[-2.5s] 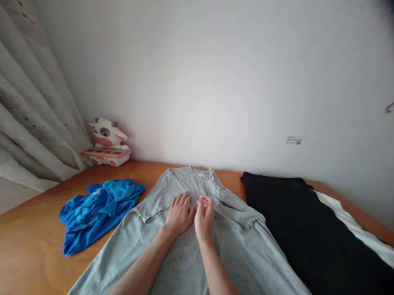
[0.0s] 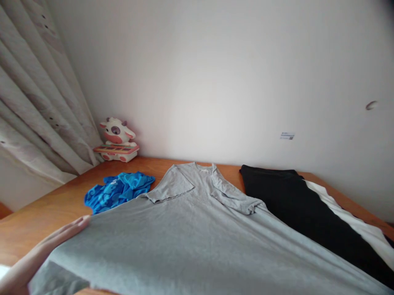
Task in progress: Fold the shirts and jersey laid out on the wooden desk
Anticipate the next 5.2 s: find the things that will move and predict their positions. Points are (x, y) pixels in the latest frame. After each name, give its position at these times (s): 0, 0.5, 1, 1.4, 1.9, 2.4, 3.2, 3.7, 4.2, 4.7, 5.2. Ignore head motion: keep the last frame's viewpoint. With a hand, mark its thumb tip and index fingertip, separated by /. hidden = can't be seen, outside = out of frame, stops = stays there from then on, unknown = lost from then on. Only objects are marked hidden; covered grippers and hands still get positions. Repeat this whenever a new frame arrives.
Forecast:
gray T-shirt: hidden (198, 222) (203, 228) (200, 227) (196, 223) (195, 224) (189, 218) (192, 220) (199, 220) stops

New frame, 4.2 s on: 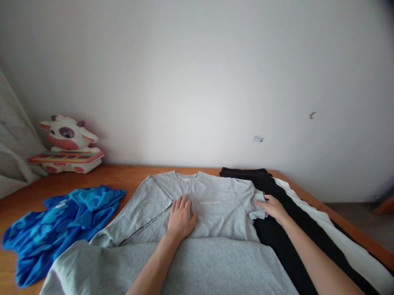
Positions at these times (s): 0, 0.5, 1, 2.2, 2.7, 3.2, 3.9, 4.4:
left hand: (195, 211)/(192, 201) (204, 224)/(199, 205) (205, 225)/(198, 205) (227, 190)/(223, 185) (223, 175)/(222, 178) (211, 189)/(209, 189) (224, 179)/(220, 179) (213, 187)/(214, 183)
right hand: (256, 198)/(260, 196) (260, 201)/(265, 194) (261, 202)/(265, 196) (249, 221)/(245, 215) (250, 220)/(249, 212) (251, 222)/(246, 213) (250, 222)/(240, 210) (242, 223)/(237, 219)

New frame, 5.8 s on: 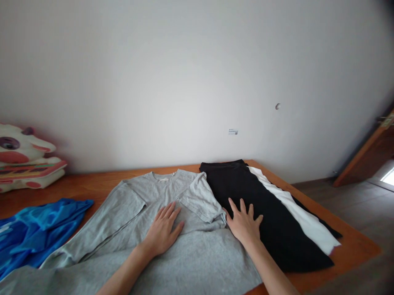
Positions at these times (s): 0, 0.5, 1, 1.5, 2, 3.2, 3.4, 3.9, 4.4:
gray T-shirt: (151, 239) (151, 239) (151, 239) (151, 239) (156, 235) (157, 233) (156, 234) (155, 237) (148, 245)
black and white clothes pile: (259, 211) (267, 207) stops
left hand: (182, 223)/(181, 209) (181, 224)/(181, 209) (184, 224)/(182, 209) (184, 233)/(182, 213) (201, 179)/(196, 175) (190, 186)/(190, 184) (194, 186)/(197, 180) (209, 190)/(206, 183) (203, 216)/(199, 200)
right hand: (225, 210)/(230, 199) (246, 201)/(247, 195) (237, 208)/(237, 204) (226, 222)/(225, 209) (223, 218)/(217, 211) (219, 220)/(213, 218) (219, 221)/(214, 221) (215, 218)/(214, 221) (215, 222)/(214, 222)

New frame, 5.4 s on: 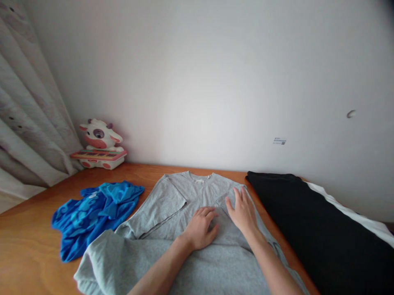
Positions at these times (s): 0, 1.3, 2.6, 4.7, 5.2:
gray T-shirt: (191, 236) (198, 239) (198, 239) (201, 260) (203, 246)
left hand: (217, 227)/(220, 217) (172, 203)/(172, 196) (170, 210)/(172, 206) (70, 293)/outside unknown
right hand: (229, 199)/(234, 189) (226, 208)/(233, 199) (230, 215)/(235, 204) unknown

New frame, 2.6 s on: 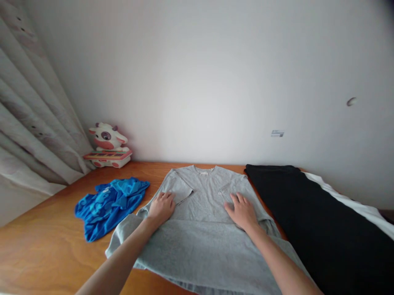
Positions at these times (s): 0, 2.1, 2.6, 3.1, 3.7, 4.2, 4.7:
gray T-shirt: (200, 225) (199, 241) (201, 230) (203, 219) (202, 217) (203, 226) (204, 238)
left hand: (172, 201)/(174, 198) (95, 261)/(103, 266) unknown

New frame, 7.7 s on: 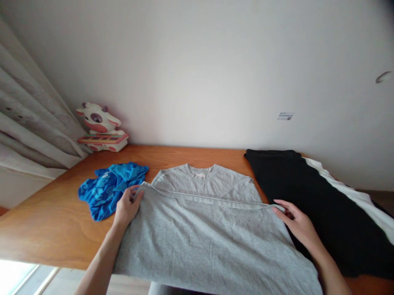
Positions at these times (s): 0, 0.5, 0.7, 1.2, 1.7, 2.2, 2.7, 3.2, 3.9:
left hand: (143, 192)/(139, 188) (137, 191)/(137, 190) (142, 192)/(141, 189) (153, 182)/(150, 179) (134, 181)/(138, 188) (153, 190)/(149, 195) (134, 209)/(135, 208) (136, 212)/(140, 211) (183, 217)/(186, 215)
right hand: (275, 208)/(275, 203) (275, 194)/(274, 192) (273, 193)/(271, 192) (276, 201)/(276, 198) (283, 210)/(287, 212) (276, 205)/(276, 213) (278, 227)/(275, 224) (282, 226)/(277, 224) (239, 222)/(234, 219)

